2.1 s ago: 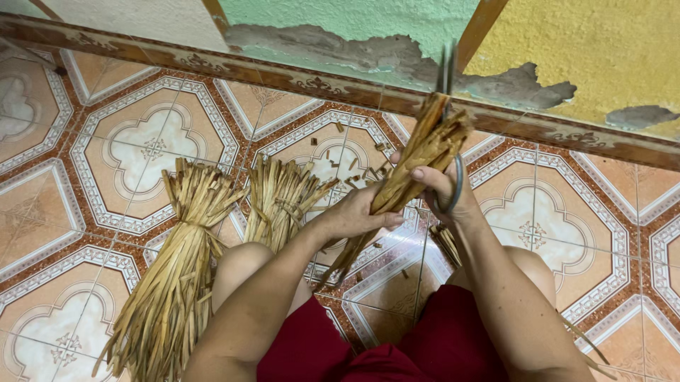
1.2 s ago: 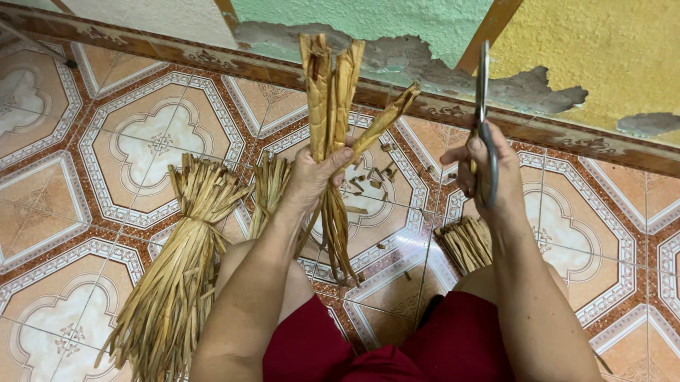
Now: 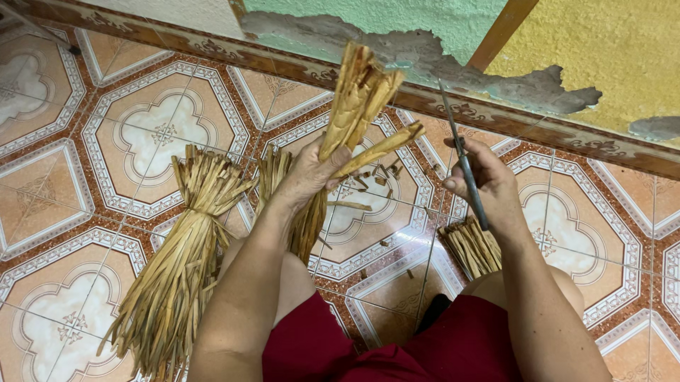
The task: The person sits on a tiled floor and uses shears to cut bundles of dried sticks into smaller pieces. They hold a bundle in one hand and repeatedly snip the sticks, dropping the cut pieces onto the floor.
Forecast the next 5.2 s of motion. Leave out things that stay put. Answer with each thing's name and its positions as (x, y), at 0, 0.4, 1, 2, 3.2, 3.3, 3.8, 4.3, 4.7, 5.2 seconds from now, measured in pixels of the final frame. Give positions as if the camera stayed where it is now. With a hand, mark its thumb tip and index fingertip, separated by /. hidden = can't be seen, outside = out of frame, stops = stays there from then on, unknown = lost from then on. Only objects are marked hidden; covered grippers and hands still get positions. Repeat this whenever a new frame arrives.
metal shears with dark handles: (462, 154) (441, 164) (469, 144) (481, 158) (444, 162) (445, 162) (449, 162) (449, 163) (461, 161) (450, 163)
small loose bunch of dried stalks: (329, 154) (330, 159) (342, 157) (342, 160) (341, 162) (340, 162) (339, 165) (339, 166) (337, 163) (342, 159)
left hand: (351, 148)/(357, 145) (353, 153)/(351, 141) (368, 160)/(367, 152) (363, 159)/(360, 152) (358, 151)/(362, 147) (357, 151)/(362, 142) (360, 158)/(362, 156) (361, 161)/(364, 153) (357, 157)/(359, 145) (358, 157)/(362, 130)
right hand: (443, 181)/(450, 143) (428, 196)/(435, 150) (440, 171)/(460, 135) (455, 171)/(469, 134) (429, 192)/(439, 153) (430, 189)/(438, 153) (437, 192)/(448, 149) (436, 194)/(446, 152) (441, 186)/(451, 147) (437, 190)/(444, 152)

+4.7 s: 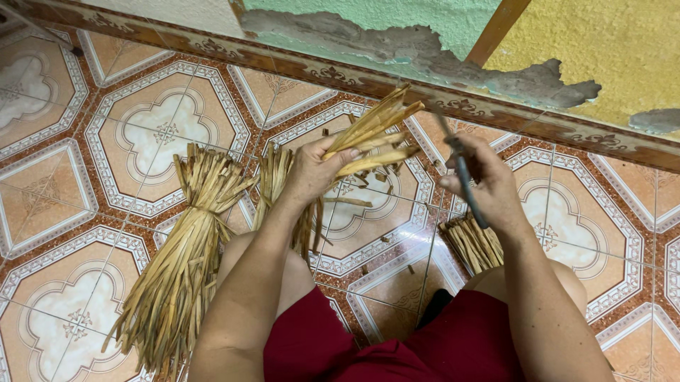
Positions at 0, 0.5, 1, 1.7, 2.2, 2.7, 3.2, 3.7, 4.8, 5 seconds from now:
metal shears with dark handles: (459, 157) (448, 160) (477, 141) (473, 142) (462, 158) (472, 148) (441, 172) (467, 155) (431, 132) (482, 117)
small loose bunch of dried stalks: (336, 161) (340, 157) (337, 157) (329, 166) (340, 178) (340, 181) (340, 183) (341, 178) (391, 185) (412, 164)
left hand: (355, 155)/(357, 143) (356, 155)/(359, 127) (362, 147)/(351, 111) (342, 164)/(351, 160) (362, 195)/(364, 166) (365, 200)/(369, 169) (368, 203)/(373, 180) (365, 186)/(367, 169) (415, 190)/(403, 193) (413, 174)/(395, 146)
right hand: (439, 183)/(449, 144) (435, 187)/(442, 149) (454, 163)/(462, 139) (451, 166)/(461, 131) (442, 176)/(450, 140) (448, 171)/(456, 134) (433, 196)/(436, 152) (444, 173)/(452, 134) (397, 167)/(415, 131) (431, 135)/(451, 109)

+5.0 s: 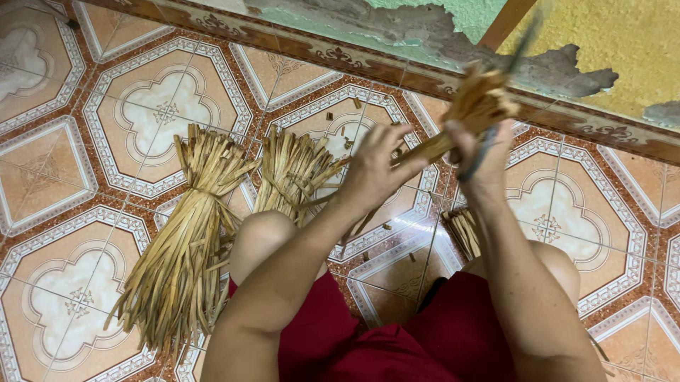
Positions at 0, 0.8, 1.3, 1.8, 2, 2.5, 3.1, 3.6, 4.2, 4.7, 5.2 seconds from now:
metal shears with dark handles: (499, 106) (419, 189) (361, 238) (420, 178) (416, 175) (418, 171) (474, 137) (496, 135) (490, 155) (476, 153) (490, 152)
small loose bunch of dried stalks: (423, 154) (326, 118) (310, 129) (313, 117) (324, 120) (329, 128) (329, 131) (336, 137) (335, 132) (349, 143) (349, 146)
left hand: (424, 164)/(406, 134) (326, 90)/(334, 81) (299, 72)/(309, 61) (327, 105)/(339, 108) (339, 112)/(349, 117) (341, 116)/(361, 108) (341, 128)/(362, 124) (354, 139)/(367, 128) (351, 135)/(350, 114) (352, 150)/(368, 122) (354, 152)/(371, 126)
right hand: (445, 124)/(467, 97) (383, 223)/(396, 188) (370, 268)/(350, 230) (410, 198)/(412, 166) (409, 204)/(411, 168) (411, 194)/(407, 175) (463, 159)/(452, 135) (469, 161)/(486, 127) (463, 180)/(485, 135) (462, 186)/(477, 142) (478, 182)/(491, 139)

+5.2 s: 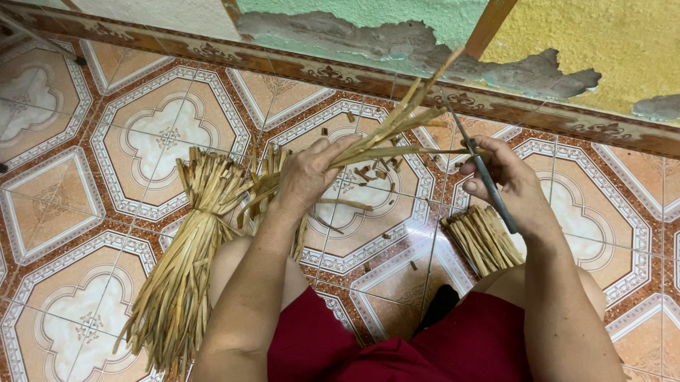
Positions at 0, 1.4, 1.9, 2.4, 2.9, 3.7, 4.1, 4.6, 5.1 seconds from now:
metal shears with dark handles: (475, 156) (449, 163) (454, 163) (457, 163) (450, 164) (413, 153) (377, 154) (441, 146) (569, 149)
small loose bunch of dried stalks: (340, 159) (338, 155) (338, 154) (331, 149) (338, 157) (323, 136) (351, 130) (406, 149) (379, 127)
left hand: (345, 164)/(359, 139) (351, 156)/(356, 144) (354, 155)/(356, 148) (341, 144)/(347, 153) (357, 158)/(360, 143) (338, 113)/(343, 116) (361, 129)/(374, 127) (402, 195)/(390, 150) (359, 154)/(360, 139)
right hand: (466, 186)/(475, 143) (441, 197)/(451, 155) (442, 193)/(453, 150) (443, 191)/(455, 148) (438, 193)/(447, 154) (384, 195)/(403, 150) (351, 184)/(367, 150) (404, 131)/(418, 108) (572, 112)/(562, 116)

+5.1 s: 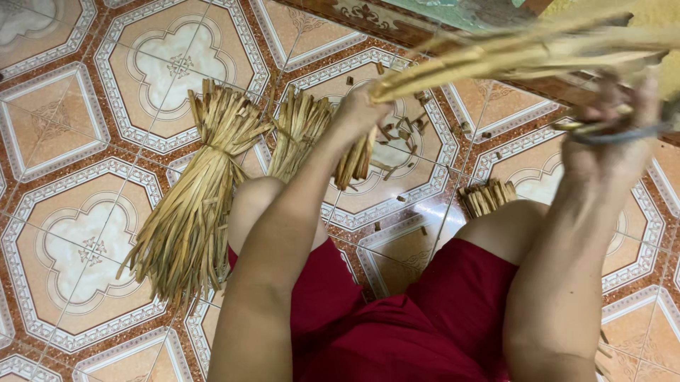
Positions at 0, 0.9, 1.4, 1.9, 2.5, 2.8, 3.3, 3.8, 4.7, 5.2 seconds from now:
metal shears with dark handles: (632, 129) (431, 132) (443, 115) (410, 139) (534, 71) (521, 109) (473, 129) (462, 108) (486, 94) (546, 83)
small loose bunch of dried stalks: (420, 80) (392, 129) (425, 110) (391, 128) (381, 129) (389, 135) (388, 140) (394, 142) (393, 145) (408, 149)
left hand: (393, 109)/(396, 92) (384, 131)/(390, 124) (410, 107)/(398, 82) (418, 87)/(417, 84) (405, 122)/(393, 103) (413, 137)/(409, 108) (406, 137)/(407, 102) (416, 133)/(421, 95) (424, 149)/(403, 103) (426, 139)/(439, 126)
right hand: (649, 86)/(634, 91) (408, 151)/(430, 112) (415, 121)/(432, 104) (385, 148)/(392, 128) (491, 119)/(519, 53) (486, 134)/(500, 82) (475, 150)/(478, 105) (446, 127)/(469, 97) (454, 120)/(480, 95) (485, 114)/(517, 89)

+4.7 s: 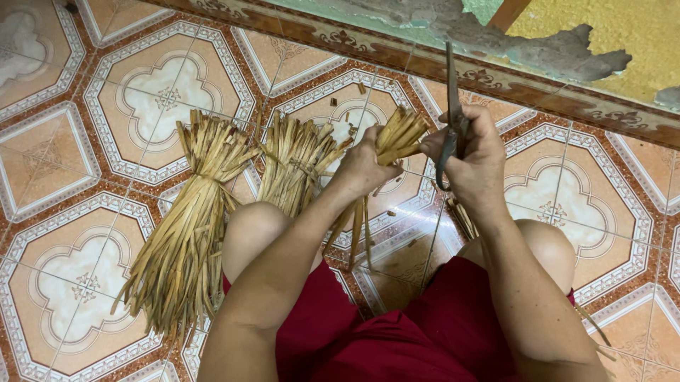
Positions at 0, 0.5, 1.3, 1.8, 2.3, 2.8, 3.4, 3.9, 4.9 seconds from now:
metal shears with dark handles: (452, 119) (504, 108) (457, 157) (450, 160) (450, 160) (466, 142) (435, 158) (469, 136) hidden
small loose bunch of dried stalks: (372, 170) (384, 174) (350, 143) (353, 151) (354, 151) (356, 156) (362, 163) (364, 146) (590, 145)
left hand: (403, 171)/(381, 128) (399, 164)/(414, 149) (377, 141)/(371, 117) (380, 152)/(380, 131) (379, 151)/(379, 137) (380, 145)/(381, 145) (391, 160)/(378, 149) (392, 137)/(385, 131) (390, 110)/(378, 65)
right hand: (426, 145)/(447, 120) (452, 138)/(479, 114) (441, 198)/(436, 156) (435, 195)/(432, 152) (433, 196)/(431, 150) (443, 166)/(445, 150) (424, 187)/(436, 143) (431, 157)/(446, 123) (609, 148)/(676, 118)

